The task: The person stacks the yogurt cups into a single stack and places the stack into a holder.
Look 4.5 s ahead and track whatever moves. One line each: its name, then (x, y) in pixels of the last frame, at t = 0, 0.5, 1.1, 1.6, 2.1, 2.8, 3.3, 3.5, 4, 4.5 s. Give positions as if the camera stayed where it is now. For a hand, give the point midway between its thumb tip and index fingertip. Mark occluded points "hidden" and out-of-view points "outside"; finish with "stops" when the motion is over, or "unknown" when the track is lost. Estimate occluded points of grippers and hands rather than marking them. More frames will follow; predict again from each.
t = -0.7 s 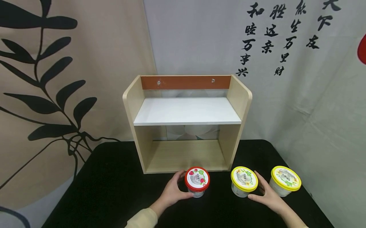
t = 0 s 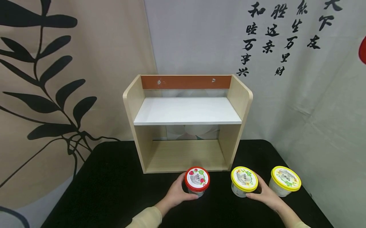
yogurt cup with red lid: (197, 182) (197, 181) (197, 182) (197, 182) (197, 182) (196, 182) (196, 187) stops
yogurt cup with yellow lid: (244, 182) (244, 181) (244, 181) (238, 178) (231, 171) (212, 169) (203, 169) (201, 169) stops
right hand: (246, 181) (244, 182) (243, 181) (238, 178) (230, 171) (212, 169) (202, 169) (201, 169) (198, 168) (202, 169)

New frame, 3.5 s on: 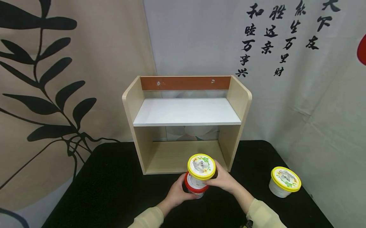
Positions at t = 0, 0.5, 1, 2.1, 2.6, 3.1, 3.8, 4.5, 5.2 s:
right hand: (201, 169) (198, 169) (202, 169) (239, 180) (255, 184) (270, 183) (291, 179) (302, 180) (290, 184)

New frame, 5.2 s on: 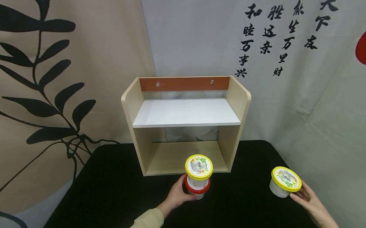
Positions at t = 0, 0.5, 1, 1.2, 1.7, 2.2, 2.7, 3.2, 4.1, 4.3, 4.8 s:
yogurt cup with yellow lid: (285, 182) (285, 182) (284, 182) (285, 182) (284, 182) (274, 178) (263, 174) (250, 172) (234, 165) (233, 161) (226, 155)
right hand: (291, 183) (286, 183) (279, 182) (279, 181) (277, 180) (271, 178) (261, 174) (249, 171) (234, 164) (232, 161) (225, 154)

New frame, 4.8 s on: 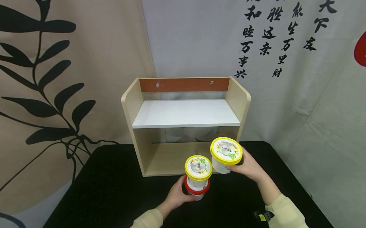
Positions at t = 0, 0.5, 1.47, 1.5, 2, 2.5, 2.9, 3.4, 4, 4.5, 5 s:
yogurt cup with yellow lid: (225, 155) (212, 154) (201, 156) stops
left hand: (190, 186) (190, 186) (191, 186) (191, 186) (191, 186) (190, 185) (189, 185) (184, 184) (174, 183) (166, 179) (154, 171)
right hand: (224, 155) (210, 154) (200, 156) (200, 156) (199, 155) (202, 158) (207, 163) (208, 174) (205, 180) (203, 180) (199, 181)

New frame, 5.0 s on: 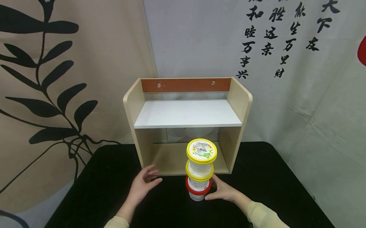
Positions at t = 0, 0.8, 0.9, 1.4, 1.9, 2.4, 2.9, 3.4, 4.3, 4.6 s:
yogurt cup with red lid: (198, 192) (198, 192) (198, 192) (198, 192) (198, 192) (198, 192) (198, 193) (200, 192) (199, 175) (199, 168)
yogurt cup with yellow lid: (200, 177) (200, 177) (200, 177) (199, 177) (199, 177) (199, 177) (199, 179) (201, 177) (200, 158) (200, 149)
yogurt cup with yellow lid: (201, 156) (201, 156) (201, 156) (201, 156) (201, 156) (201, 156) (201, 158) (203, 155) (202, 133) (202, 122)
left hand: (155, 171) (136, 161) (135, 159) (131, 150) (131, 144) (133, 141) stops
right hand: (201, 182) (199, 182) (199, 182) (197, 182) (196, 184) (196, 184) (196, 185) (198, 183) (198, 168) (198, 161)

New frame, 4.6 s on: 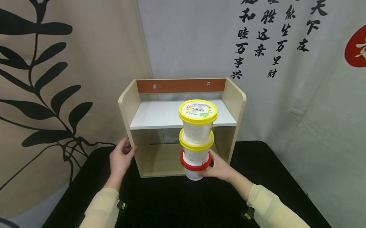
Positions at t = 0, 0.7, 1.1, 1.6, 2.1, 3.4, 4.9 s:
yogurt cup with red lid: (195, 168) (194, 152) (193, 141) (191, 130) (189, 122) (189, 114) hidden
yogurt cup with yellow lid: (196, 149) (196, 130) (194, 117) (192, 105) (191, 96) (189, 90) hidden
yogurt cup with yellow lid: (198, 122) (197, 101) (196, 86) (194, 72) (193, 63) (190, 60) hidden
right hand: (194, 160) (193, 147) (191, 136) (188, 125) (187, 117) (185, 110) unknown

